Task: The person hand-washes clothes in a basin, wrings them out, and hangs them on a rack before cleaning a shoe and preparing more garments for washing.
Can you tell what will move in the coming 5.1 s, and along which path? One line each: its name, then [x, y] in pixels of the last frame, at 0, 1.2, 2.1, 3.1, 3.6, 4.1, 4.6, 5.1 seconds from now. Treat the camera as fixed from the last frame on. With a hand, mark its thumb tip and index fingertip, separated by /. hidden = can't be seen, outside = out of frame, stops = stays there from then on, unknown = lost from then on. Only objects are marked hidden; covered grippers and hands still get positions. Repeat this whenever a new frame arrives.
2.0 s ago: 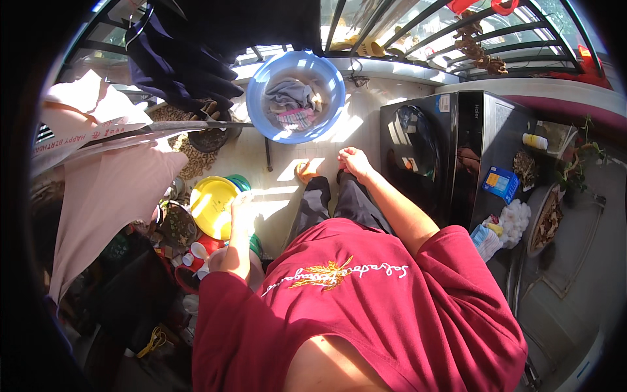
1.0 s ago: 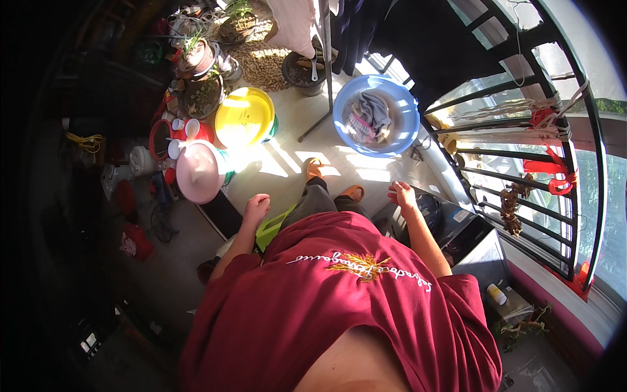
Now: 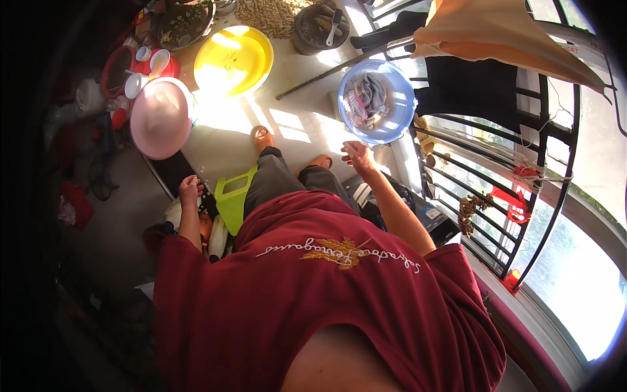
light blue plastic basin with wet clothes: [376, 102] [379, 105] [305, 139] [312, 139] [349, 149] [331, 145] [304, 144] [287, 138]
left hand: [196, 175]/[198, 174] [346, 109]/[343, 104] [259, 153]/[250, 148] [269, 146]/[257, 142] [304, 155]/[290, 148] [284, 159]/[270, 148] [267, 163]/[252, 151] [240, 147]/[231, 140]
right hand: [347, 146]/[345, 147] [414, 90]/[416, 89] [349, 122]/[356, 122] [371, 112]/[376, 117] [408, 124]/[409, 129] [387, 124]/[389, 134] [365, 120]/[364, 125] [352, 118]/[352, 123]

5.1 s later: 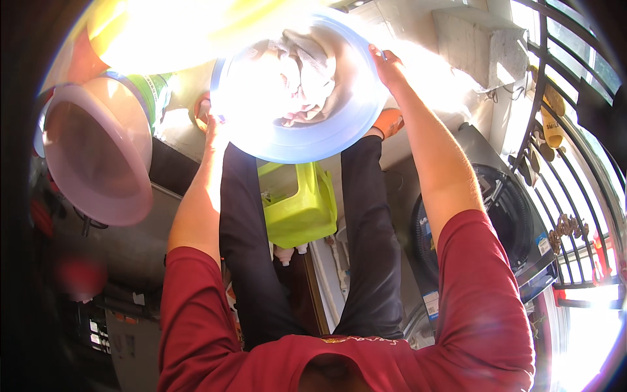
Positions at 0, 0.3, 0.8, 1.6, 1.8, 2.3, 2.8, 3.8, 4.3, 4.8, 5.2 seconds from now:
left hand: [230, 112]/[221, 105] [247, 128]/[240, 114] [236, 297]/[235, 289] [243, 219]/[248, 214] [292, 163]/[295, 154] [300, 145]/[303, 137] [270, 137]/[273, 131] [251, 129]/[254, 124] stops
right hand: [369, 48]/[380, 55] [347, 86]/[366, 70] [346, 284]/[352, 275] [319, 205]/[327, 205] [316, 161]/[321, 157] [327, 136]/[331, 126] [326, 144]/[331, 136] stops

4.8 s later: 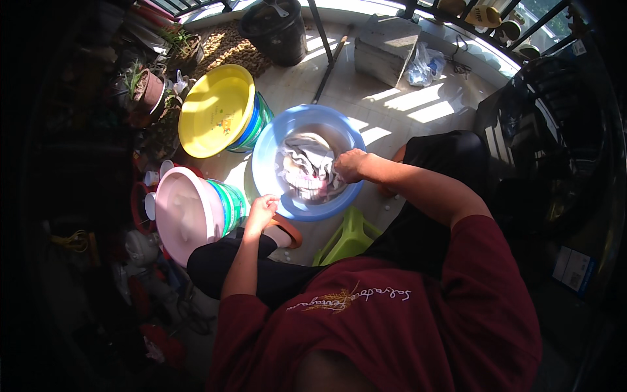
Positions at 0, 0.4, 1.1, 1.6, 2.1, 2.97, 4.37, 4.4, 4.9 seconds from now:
left hand: [276, 203]/[279, 199] [278, 203]/[281, 200] [286, 201]/[287, 199] [288, 201]/[289, 198] [291, 200]/[291, 196] [292, 200]/[294, 197] [291, 199]/[295, 182] [291, 200]/[293, 179] [288, 197]/[292, 172]

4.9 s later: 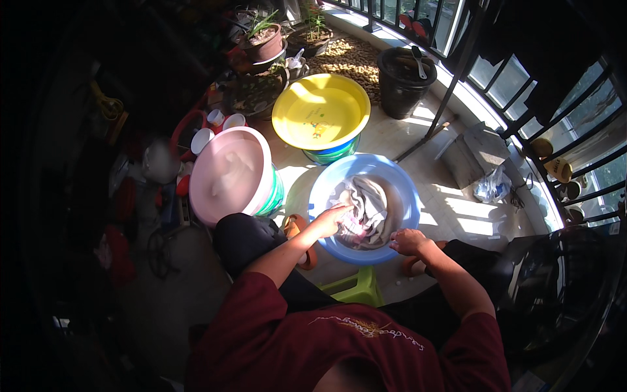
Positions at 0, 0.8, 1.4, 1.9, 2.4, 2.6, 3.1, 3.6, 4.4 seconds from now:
left hand: [334, 224]/[353, 207] [339, 230]/[346, 216] [344, 249]/[350, 246] [343, 249]/[346, 245] [345, 255]/[349, 247] [342, 255]/[347, 247] [338, 253]/[346, 251] [338, 254]/[348, 252] [346, 254]/[348, 251]

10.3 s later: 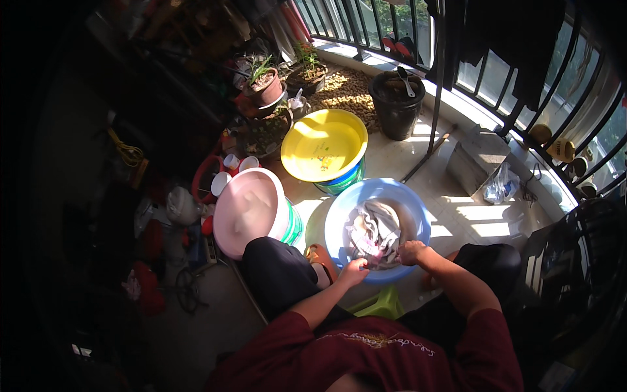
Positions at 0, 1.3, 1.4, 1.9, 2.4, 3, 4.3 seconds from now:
left hand: [368, 272]/[368, 265] [367, 274]/[376, 270] [369, 275]/[379, 268] [368, 267]/[373, 262] [377, 270]/[382, 264] [382, 271]/[385, 267] [354, 259]/[357, 257]
right hand: [397, 260]/[400, 256] [387, 267]/[391, 260] [386, 268]/[388, 263] [384, 277]/[387, 272] [389, 279]/[394, 273] [393, 276]/[397, 270] [408, 258]/[407, 250]

